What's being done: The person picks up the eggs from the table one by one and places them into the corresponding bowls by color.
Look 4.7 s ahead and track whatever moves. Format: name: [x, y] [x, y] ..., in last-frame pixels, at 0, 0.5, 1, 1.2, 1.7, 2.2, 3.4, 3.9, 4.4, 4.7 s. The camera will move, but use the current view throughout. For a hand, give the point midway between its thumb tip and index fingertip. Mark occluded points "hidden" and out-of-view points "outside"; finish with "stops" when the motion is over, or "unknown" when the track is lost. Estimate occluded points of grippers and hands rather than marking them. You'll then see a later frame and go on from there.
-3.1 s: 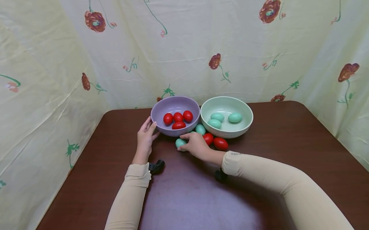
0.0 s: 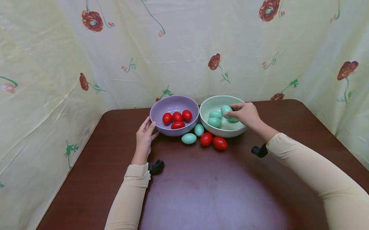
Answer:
mint green egg: [227, 112] [227, 113] [226, 115] [225, 117] [224, 121] stops
right hand: [226, 110] [226, 111] [225, 113] [225, 115] [223, 119] [222, 120] [230, 143] [224, 143] [221, 143] [219, 142]

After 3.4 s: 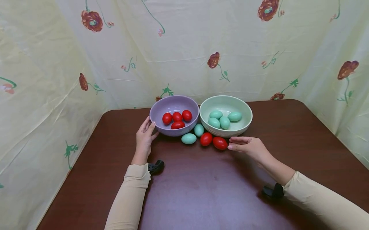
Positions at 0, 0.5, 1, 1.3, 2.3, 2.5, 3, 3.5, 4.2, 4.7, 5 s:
red egg: [220, 143] [220, 143] [219, 144] [218, 144] [202, 133] [200, 132] [193, 127] [186, 122] [170, 118] [165, 119] [165, 121]
right hand: [229, 143] [224, 143] [221, 143] [219, 142] [204, 131] [201, 130] [194, 124] [186, 119] [171, 115] [164, 117] [164, 120]

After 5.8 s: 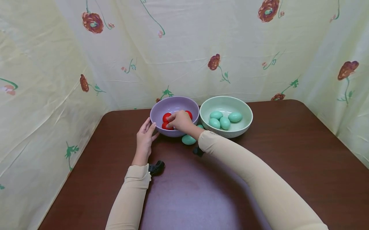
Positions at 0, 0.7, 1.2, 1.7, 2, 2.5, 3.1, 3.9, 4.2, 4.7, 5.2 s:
mint green egg: [189, 139] [189, 139] [189, 139] [190, 139] [188, 139] [186, 140] [184, 143] [182, 145] [186, 138] [192, 131] [205, 115]
right hand: [165, 123] [174, 122] [188, 131] [189, 138] [187, 138] [185, 138] [183, 140] [180, 144] [184, 137] [191, 128] [205, 113]

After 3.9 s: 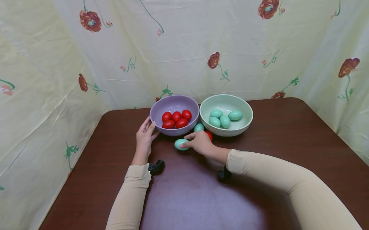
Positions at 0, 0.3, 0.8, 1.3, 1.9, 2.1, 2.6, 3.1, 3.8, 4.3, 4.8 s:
mint green egg: [182, 144] [186, 138] [192, 130] [205, 114] [218, 103] [222, 101] [223, 102] [222, 105] [223, 108] [224, 112] [224, 112]
right hand: [180, 143] [184, 136] [191, 127] [205, 112] [220, 101] [223, 100] [223, 100] [223, 103] [223, 107] [222, 104] [213, 119]

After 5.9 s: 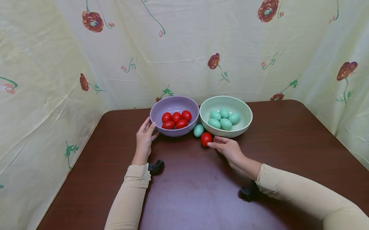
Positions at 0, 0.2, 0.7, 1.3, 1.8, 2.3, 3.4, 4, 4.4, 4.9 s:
red egg: [206, 139] [207, 140] [205, 140] [204, 141] [203, 142] [197, 128] [174, 114] [166, 113] [164, 116] [163, 119]
right hand: [211, 140] [209, 140] [208, 139] [204, 138] [202, 139] [196, 124] [172, 110] [164, 109] [162, 112] [161, 116]

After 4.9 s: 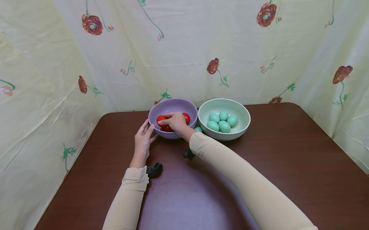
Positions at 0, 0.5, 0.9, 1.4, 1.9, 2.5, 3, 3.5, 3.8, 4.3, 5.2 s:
right hand: [160, 118] [157, 120] [158, 121] [161, 114] [177, 125] [194, 138] [201, 137] [200, 137] stops

